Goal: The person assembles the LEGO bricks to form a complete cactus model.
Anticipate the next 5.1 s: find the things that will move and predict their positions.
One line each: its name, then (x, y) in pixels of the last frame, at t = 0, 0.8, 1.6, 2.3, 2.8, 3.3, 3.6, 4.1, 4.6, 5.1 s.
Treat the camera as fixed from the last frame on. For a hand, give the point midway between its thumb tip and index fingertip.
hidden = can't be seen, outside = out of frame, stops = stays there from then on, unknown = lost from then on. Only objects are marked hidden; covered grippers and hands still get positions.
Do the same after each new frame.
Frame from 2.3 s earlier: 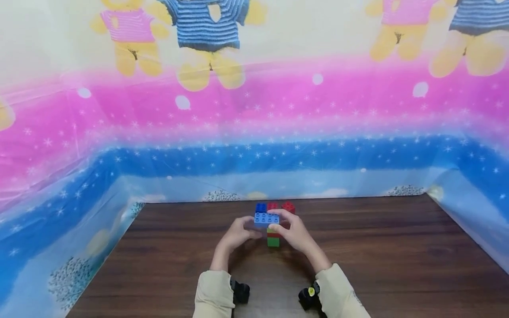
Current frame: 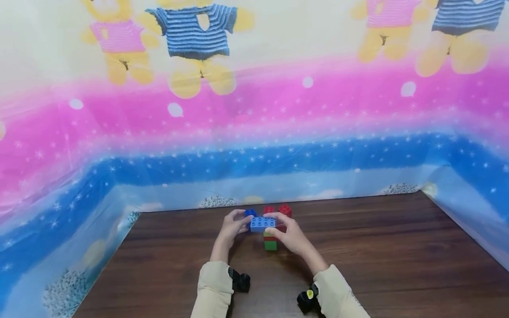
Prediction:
left hand: (245, 211) (240, 207) (244, 207) (247, 212) (247, 215) (247, 216) (247, 216) (250, 215) (256, 216) (257, 218)
right hand: (260, 218) (258, 219) (259, 219) (260, 219) (259, 219) (259, 219) (259, 219) (260, 219) (260, 219) (271, 217)

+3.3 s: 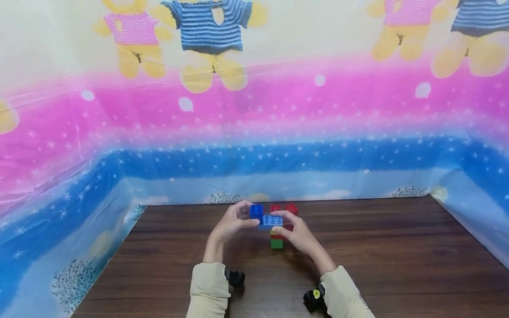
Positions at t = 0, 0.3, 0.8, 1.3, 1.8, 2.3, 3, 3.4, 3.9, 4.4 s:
lime green flat plate: hidden hidden hidden hidden (316, 253) (316, 253) (315, 254) (315, 255) (311, 252) (306, 240)
left hand: (254, 213) (254, 214) (257, 212) (264, 214) stops
right hand: (267, 217) (266, 217) (267, 217) (268, 217) (278, 215) (299, 235) (301, 246) (302, 248) (301, 246) (299, 235)

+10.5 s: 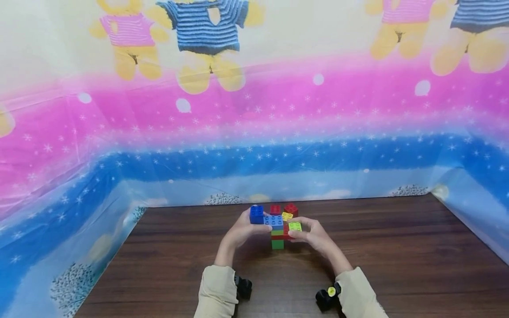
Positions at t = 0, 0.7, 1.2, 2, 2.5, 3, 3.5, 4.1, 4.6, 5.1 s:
yellow square brick: (287, 216) (287, 216) (287, 216) (287, 217) (287, 216) (289, 216) (294, 214) (296, 215) (303, 215) (305, 216)
right hand: (282, 223) (282, 222) (294, 213) (286, 214) (285, 215) (287, 213) (291, 209) (294, 209) (299, 209) (299, 208)

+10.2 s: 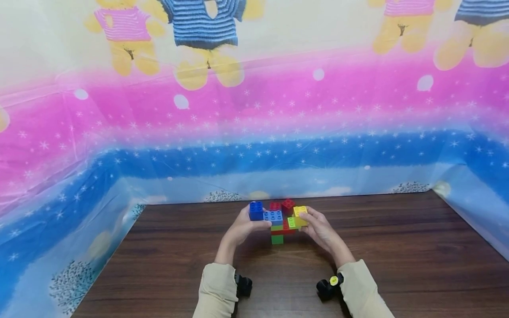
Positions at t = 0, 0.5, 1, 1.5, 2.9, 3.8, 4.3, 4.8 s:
red square brick: (287, 206) (287, 206) (287, 206) (287, 206) (288, 204) (291, 204) (297, 201) (297, 202)

